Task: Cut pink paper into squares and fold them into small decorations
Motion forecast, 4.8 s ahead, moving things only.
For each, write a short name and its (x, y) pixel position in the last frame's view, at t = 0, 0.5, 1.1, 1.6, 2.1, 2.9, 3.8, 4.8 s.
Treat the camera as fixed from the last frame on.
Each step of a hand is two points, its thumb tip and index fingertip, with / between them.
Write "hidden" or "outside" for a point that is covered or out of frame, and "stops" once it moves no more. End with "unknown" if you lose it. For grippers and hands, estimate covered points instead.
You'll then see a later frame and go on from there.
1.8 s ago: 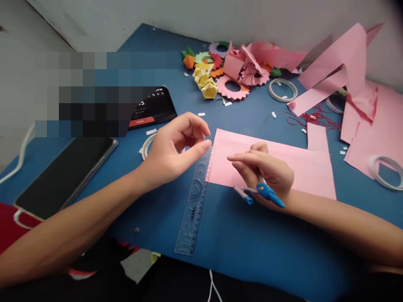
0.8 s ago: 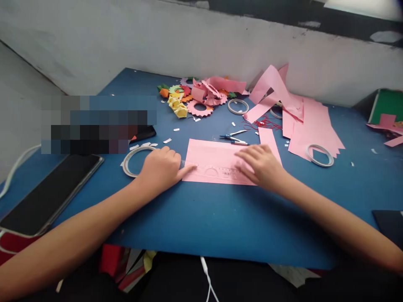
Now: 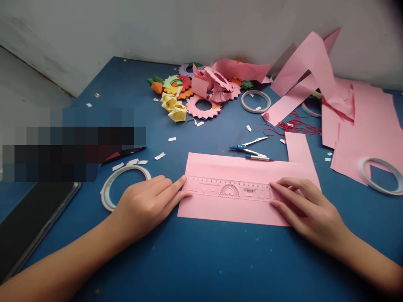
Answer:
left hand: (186, 190)/(185, 178) (185, 190)/(185, 180) (185, 189)/(184, 180) (187, 190)/(184, 180) (197, 216)/(202, 190) (200, 214)/(209, 195) stops

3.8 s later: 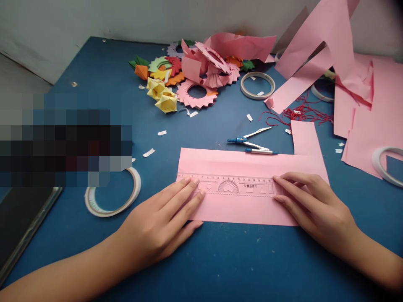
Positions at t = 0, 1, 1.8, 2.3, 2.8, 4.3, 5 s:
clear plastic ruler: (226, 185) (227, 185) (221, 187) (223, 195) (205, 193) (226, 193) (228, 194)
pink paper sheet: (246, 187) (246, 187) (244, 194) (249, 197) (251, 204) stops
branched pink paper strip: hidden hidden hidden hidden hidden (297, 176) (310, 176)
right hand: (281, 195)/(274, 178) (282, 194)/(274, 177) (229, 171)/(217, 152) (192, 161)/(170, 154) (188, 174)/(194, 177) (338, 215)/(324, 209) (379, 221)/(364, 213)

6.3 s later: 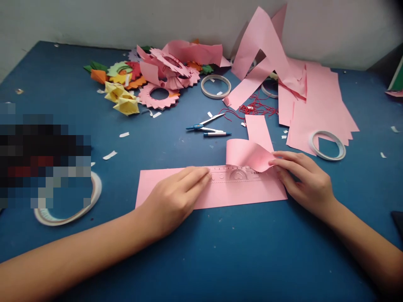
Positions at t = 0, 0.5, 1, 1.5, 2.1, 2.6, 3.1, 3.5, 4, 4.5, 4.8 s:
clear plastic ruler: (237, 174) (236, 174) (235, 175) (235, 174) (234, 175) (231, 174) (238, 175) (238, 174) (239, 175) (239, 176) (241, 193)
branched pink paper strip: (251, 153) (250, 153) (249, 156) (248, 156) (248, 156) (255, 161) (265, 166) (275, 165) (289, 163) (300, 162) (295, 164)
left hand: (202, 186)/(212, 178) (202, 184)/(209, 176) (200, 184)/(209, 176) (199, 184)/(208, 176) (198, 191)/(212, 181) (222, 220)/(219, 180) (222, 223)/(219, 180) (221, 224)/(219, 181) (222, 221)/(220, 179) (219, 221)/(218, 182) (208, 194)/(222, 183)
right hand: (279, 169)/(270, 164) (277, 169)/(269, 164) (277, 170)/(268, 166) (277, 171)/(267, 166) (277, 172)/(267, 166) (293, 187)/(290, 185) (308, 185)/(305, 194) (327, 183)/(332, 196) (344, 187)/(354, 192) (348, 164)/(367, 179) (308, 209)/(304, 205)

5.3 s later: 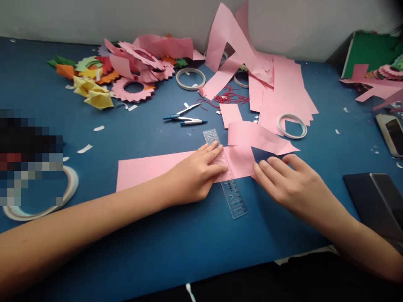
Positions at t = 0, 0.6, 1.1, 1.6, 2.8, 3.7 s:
clear plastic ruler: (224, 172) (229, 168) (230, 168) (231, 168) (218, 189) (219, 200)
pink paper sheet: (167, 165) (169, 168) (170, 167) (170, 167) (163, 168) (192, 169)
branched pink paper strip: (251, 136) (250, 136) (249, 134) (249, 136) (217, 136) (222, 150)
left hand: (216, 172)/(224, 170) (226, 177)/(232, 155) (228, 177)/(232, 156) (227, 178)/(229, 153) (224, 172)/(228, 152) (203, 157)/(200, 124)
right hand: (267, 172)/(257, 169) (260, 172)/(251, 170) (260, 172)/(251, 171) (258, 170)/(251, 170) (236, 163)/(227, 163) (249, 168)/(246, 157)

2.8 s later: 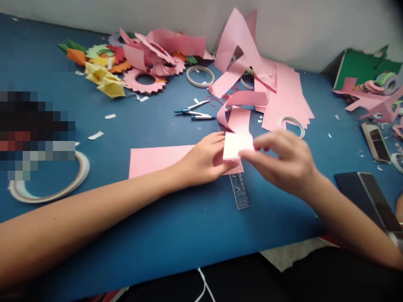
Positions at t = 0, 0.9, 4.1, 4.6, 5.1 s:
clear plastic ruler: (236, 174) (233, 165) stops
pink paper sheet: (173, 159) (199, 162) stops
branched pink paper strip: (239, 126) (233, 144) hidden hidden (228, 38)
large folded pink paper scrap: (240, 44) (240, 44) (240, 44) (237, 60) (236, 69)
left hand: (235, 163)/(239, 146) (214, 149)/(212, 119) (194, 151)/(192, 141) (193, 151)/(192, 142) (187, 147)/(192, 144)
right hand: (250, 154)/(242, 153) (257, 161)/(253, 152) unknown

